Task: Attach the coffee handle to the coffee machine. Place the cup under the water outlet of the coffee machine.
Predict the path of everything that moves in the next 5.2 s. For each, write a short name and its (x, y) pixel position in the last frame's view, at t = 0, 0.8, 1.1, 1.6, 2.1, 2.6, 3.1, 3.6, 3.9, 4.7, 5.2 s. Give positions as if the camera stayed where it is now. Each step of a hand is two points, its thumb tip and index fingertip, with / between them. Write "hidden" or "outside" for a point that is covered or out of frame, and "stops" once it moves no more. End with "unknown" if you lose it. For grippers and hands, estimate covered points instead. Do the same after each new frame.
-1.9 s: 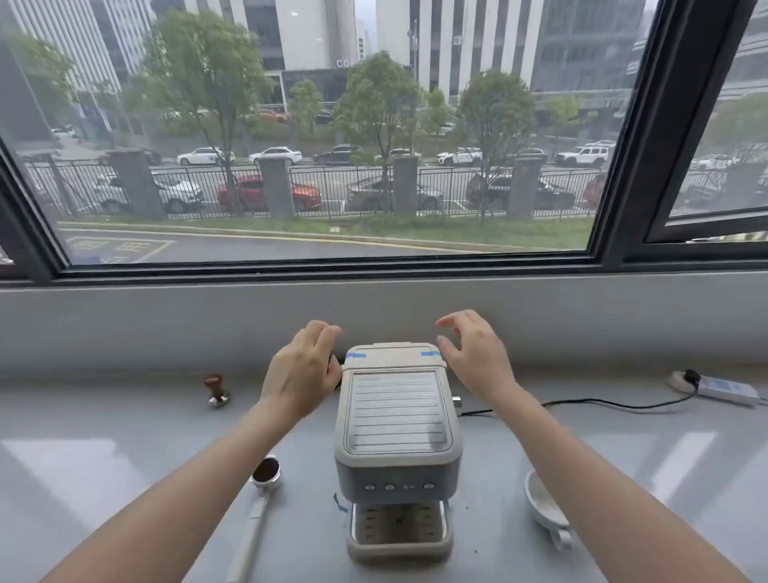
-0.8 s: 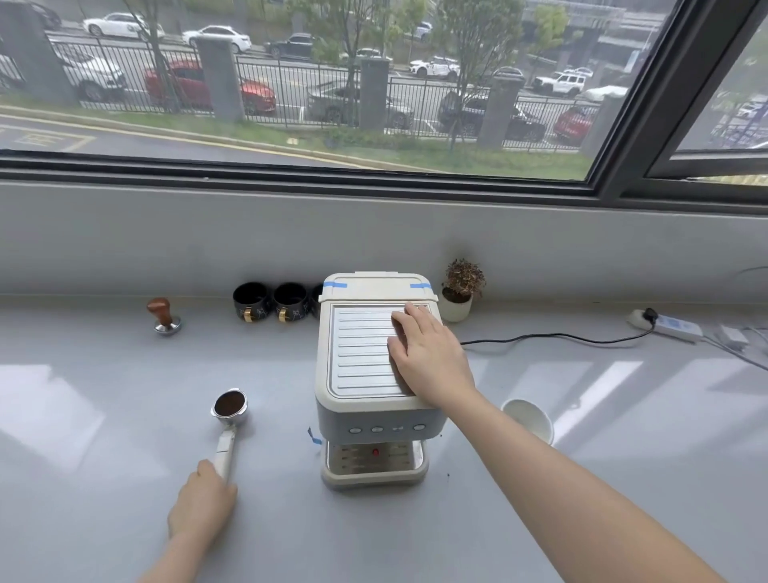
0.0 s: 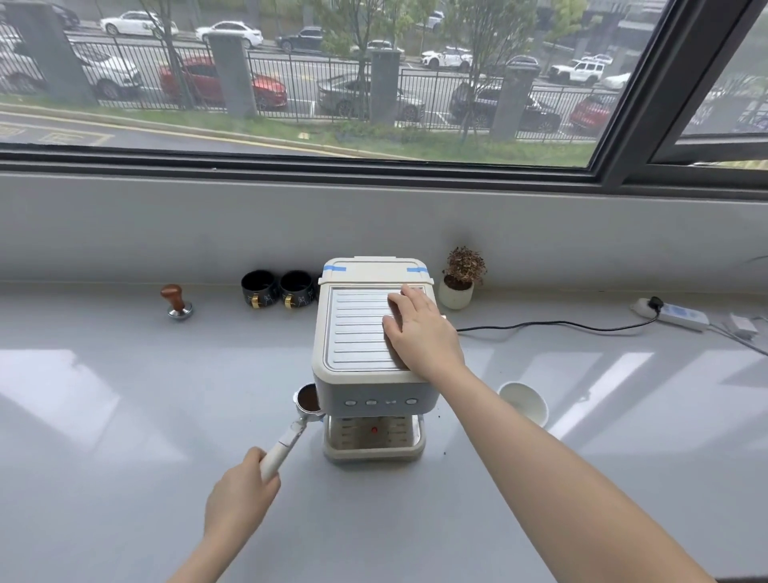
portafilter with cream handle: (282, 447) (321, 428) (324, 426) (317, 423) (353, 436) (355, 437) (364, 437) (371, 434) (378, 435) stops
left hand: (262, 473)/(262, 474) (310, 442)/(309, 444) (320, 435)/(321, 438) (315, 433)/(319, 431) (356, 460)/(353, 456) (364, 445)/(359, 464) (376, 442)/(377, 465) (386, 441)/(383, 466) (388, 440)/(387, 469) (306, 389)/(314, 388) (362, 350)/(361, 342)
right hand: (390, 314)/(391, 294) (391, 313)/(392, 293) (391, 313)/(392, 294) (391, 313)/(392, 293) (391, 313)/(392, 293) (401, 312)/(409, 296) (409, 308)/(415, 292) (420, 310)/(432, 309) (424, 312)/(429, 308) (427, 312)/(430, 311) (457, 360)/(451, 351)

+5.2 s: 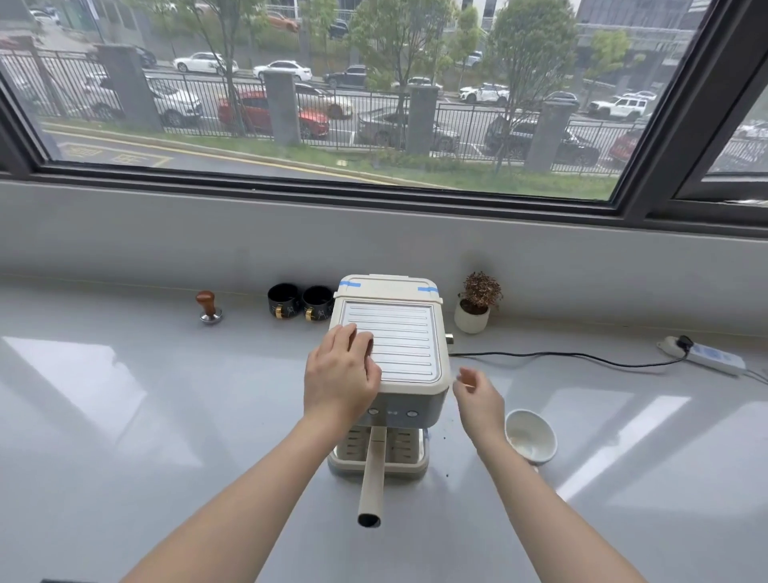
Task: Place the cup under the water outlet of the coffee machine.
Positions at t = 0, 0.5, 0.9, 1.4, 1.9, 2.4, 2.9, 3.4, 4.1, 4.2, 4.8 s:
white coffee cup: (528, 438) (529, 437) (530, 443) (522, 448) (448, 429) (403, 440) (391, 439) (372, 440) (367, 440) (367, 440) (374, 437)
right hand: (460, 380)/(456, 371) (527, 461)/(543, 463) (538, 466)/(530, 470) (535, 476)/(520, 482) (469, 451)/(465, 462) (422, 437)/(419, 452) (412, 438)/(407, 447) (388, 432)/(390, 439) (393, 434)/(390, 442) (392, 433)/(390, 440) (400, 425)/(402, 444)

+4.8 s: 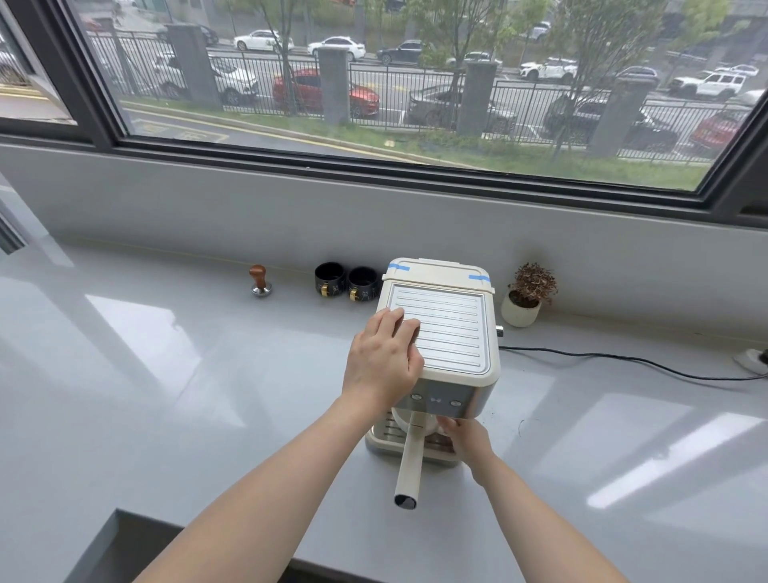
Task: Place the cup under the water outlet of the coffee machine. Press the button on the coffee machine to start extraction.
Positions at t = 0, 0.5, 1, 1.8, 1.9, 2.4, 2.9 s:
right hand: (441, 413)/(441, 431) (470, 412)/(468, 419) (471, 350)/(476, 336) (434, 399)/(461, 359) stops

